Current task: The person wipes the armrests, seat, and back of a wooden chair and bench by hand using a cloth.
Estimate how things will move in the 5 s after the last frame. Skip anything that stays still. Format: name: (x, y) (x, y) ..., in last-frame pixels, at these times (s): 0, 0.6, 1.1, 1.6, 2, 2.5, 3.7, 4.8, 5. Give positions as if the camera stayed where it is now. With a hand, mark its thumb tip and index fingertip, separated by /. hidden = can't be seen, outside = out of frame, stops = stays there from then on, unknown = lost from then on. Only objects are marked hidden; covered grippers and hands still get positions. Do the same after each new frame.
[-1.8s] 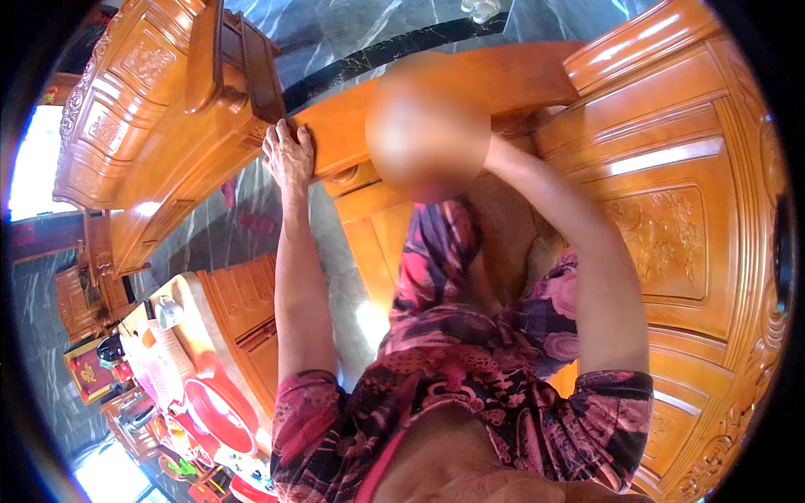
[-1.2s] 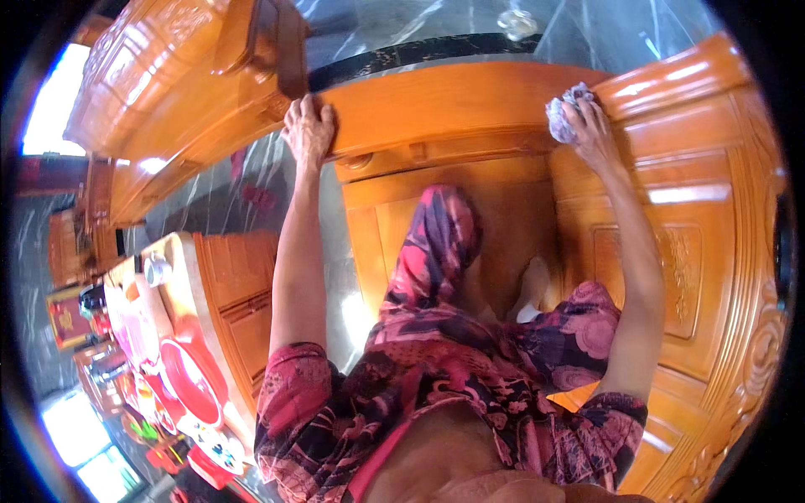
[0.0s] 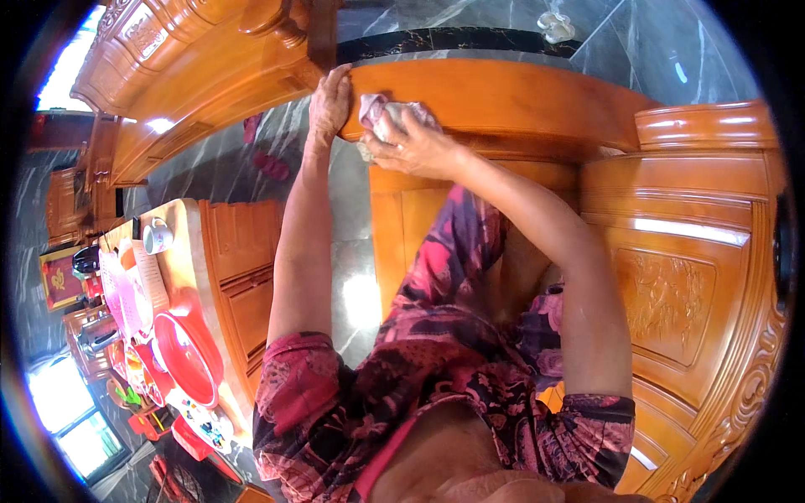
crumpled white and pink cloth: (392, 121) (552, 124) (467, 111) (547, 126) (614, 137) (539, 121) (584, 154) (531, 146) (523, 144)
left hand: (346, 79)/(348, 67) (344, 79)/(345, 66) (354, 72)/(339, 72) (387, 76)/(354, 60) (383, 74)/(351, 62) (386, 72)/(352, 63) (385, 84)/(353, 66) stops
right hand: (390, 157)/(371, 147) (550, 157)/(538, 150) (458, 138)/(452, 107) (545, 147)/(540, 132) (616, 153)/(607, 134) (525, 128)/(518, 113) (574, 149)/(605, 149) (537, 139)/(563, 141) (518, 137)/(544, 143)

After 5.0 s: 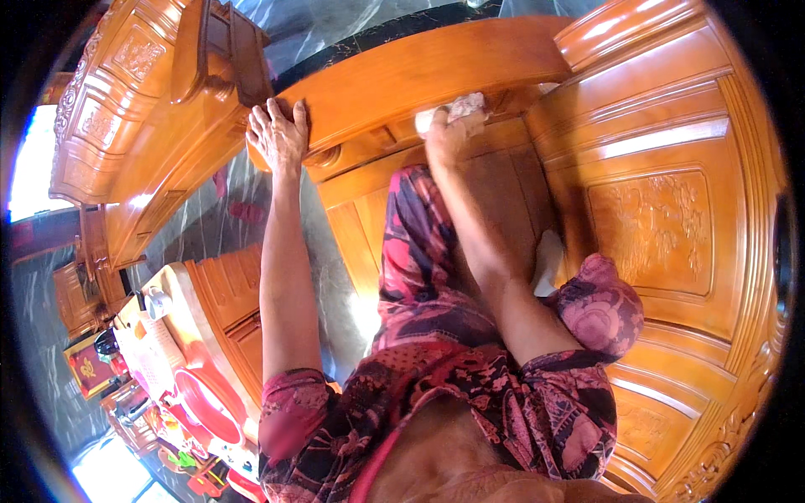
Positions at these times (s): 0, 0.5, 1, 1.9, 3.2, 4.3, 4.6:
crumpled white and pink cloth: (450, 114) (414, 131) (492, 108) (474, 136) (451, 147) (434, 147) (440, 143)
right hand: (441, 110)/(472, 106) (417, 125)/(430, 111) (499, 97)/(520, 89) (477, 128)/(498, 125) (449, 136)/(467, 130) (425, 149)/(427, 127) (425, 151)/(420, 134)

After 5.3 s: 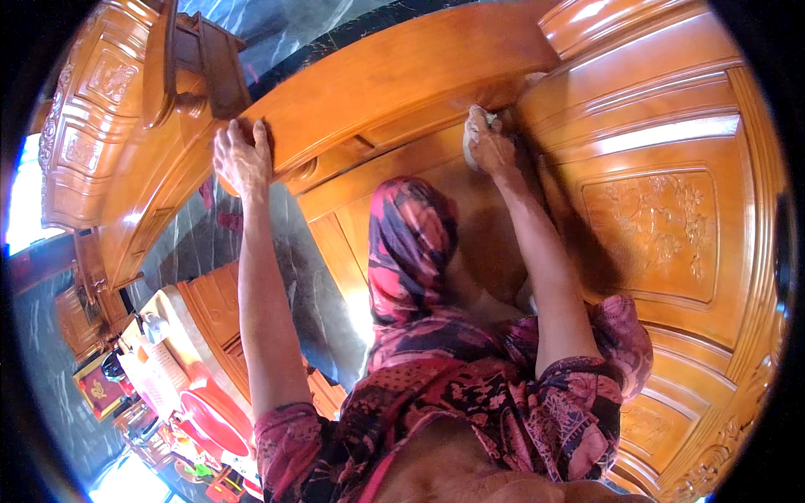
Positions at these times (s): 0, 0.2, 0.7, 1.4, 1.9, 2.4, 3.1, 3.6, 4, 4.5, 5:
crumpled white and pink cloth: (477, 133) (470, 139) (432, 152) (485, 133) (490, 135) (494, 128) (484, 132) (453, 144) (429, 144) (406, 146) (420, 154)
left hand: (259, 122)/(232, 120) (258, 124)/(231, 122) (245, 138)/(219, 139) (260, 121)/(232, 120) (264, 117)/(236, 114) (257, 124)/(229, 121) (260, 122)/(230, 120) (264, 119)/(233, 118) (265, 119)/(235, 119) (266, 116)/(236, 116) (260, 156)/(238, 152)
right hand: (474, 140)/(476, 108) (471, 131)/(472, 105) (429, 153)/(437, 122) (478, 136)/(485, 107) (480, 131)/(495, 99) (493, 124)/(509, 105) (483, 129)/(497, 105) (446, 137)/(449, 118) (409, 154)/(406, 136) (386, 160)/(380, 144) (411, 154)/(401, 135)

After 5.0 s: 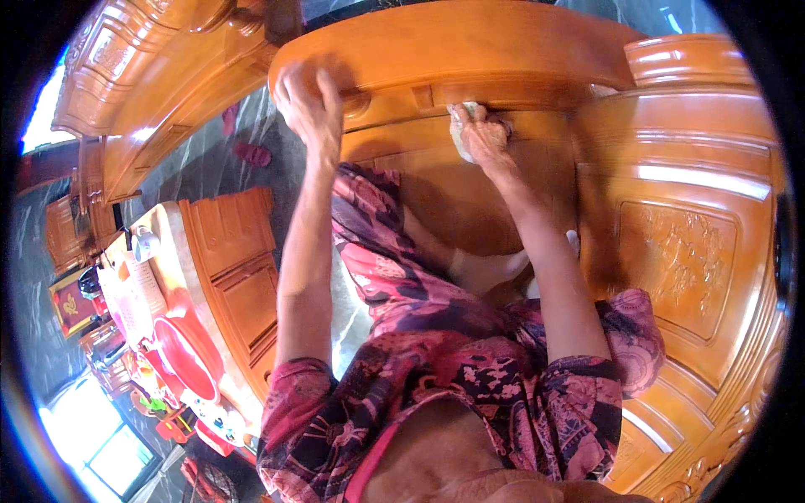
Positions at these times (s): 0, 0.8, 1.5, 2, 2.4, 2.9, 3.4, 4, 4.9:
crumpled white and pink cloth: (469, 128) (470, 128) (429, 132) (437, 129) (435, 131) (495, 119) (491, 126) (383, 148) (347, 144)
left hand: (321, 79)/(298, 69) (437, 218)/(436, 208) (433, 218)/(437, 202) (436, 215)/(442, 201) (435, 218)/(437, 201) (429, 210)/(422, 197) (443, 213)/(440, 202) (355, 179)/(342, 169) (354, 165)/(346, 162)
right hand: (461, 126)/(455, 105) (461, 120)/(468, 107) (421, 128)/(418, 117) (435, 126)/(435, 109) (431, 127)/(427, 110) (497, 112)/(506, 103) (475, 126)/(489, 122) (385, 151)/(385, 139) (365, 152)/(335, 142)

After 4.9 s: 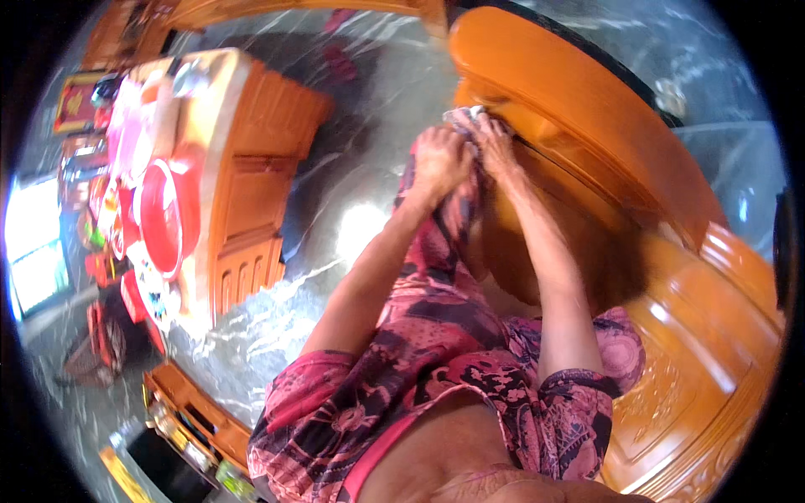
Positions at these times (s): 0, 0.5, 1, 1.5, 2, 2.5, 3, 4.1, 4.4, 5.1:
crumpled white and pink cloth: (467, 122) (468, 119) (537, 171) (485, 120) (503, 128) (542, 159) (541, 174) (522, 158) (523, 157) (516, 117)
right hand: (475, 140)/(459, 112) (471, 131)/(457, 112) (536, 175)/(528, 155) (497, 131)/(475, 108) (507, 140)/(480, 119) (538, 166)/(525, 140) (541, 175)/(533, 146) (525, 159)/(524, 135) (528, 161)/(535, 137) (510, 115)/(522, 99)

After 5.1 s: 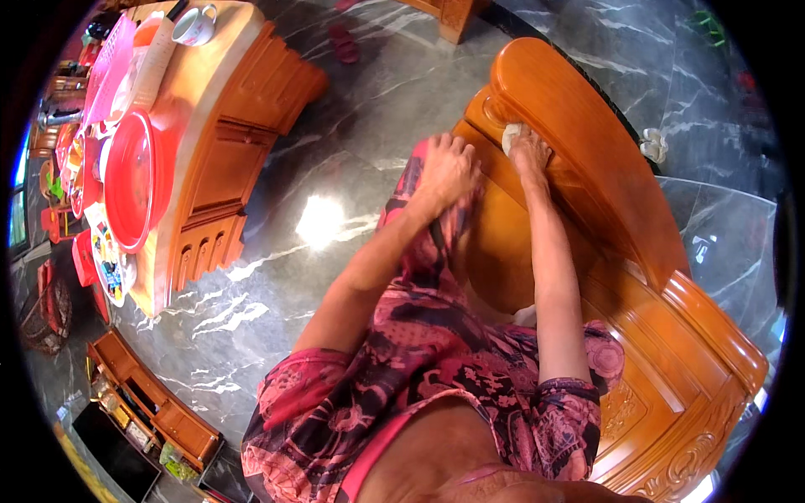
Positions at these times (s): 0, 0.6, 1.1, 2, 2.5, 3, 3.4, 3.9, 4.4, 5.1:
crumpled white and pink cloth: (516, 138) (516, 140) (494, 164) (515, 141) (492, 167) (515, 140) (503, 138) (484, 134) (471, 116) (517, 155)
right hand: (511, 136)/(525, 123) (520, 128)/(526, 121) (491, 164)/(500, 147) (514, 124)/(516, 128) (495, 171)/(506, 170) (508, 138)/(522, 124) (492, 151)/(507, 129) (477, 151)/(483, 121) (466, 132)/(476, 101) (520, 156)/(539, 144)

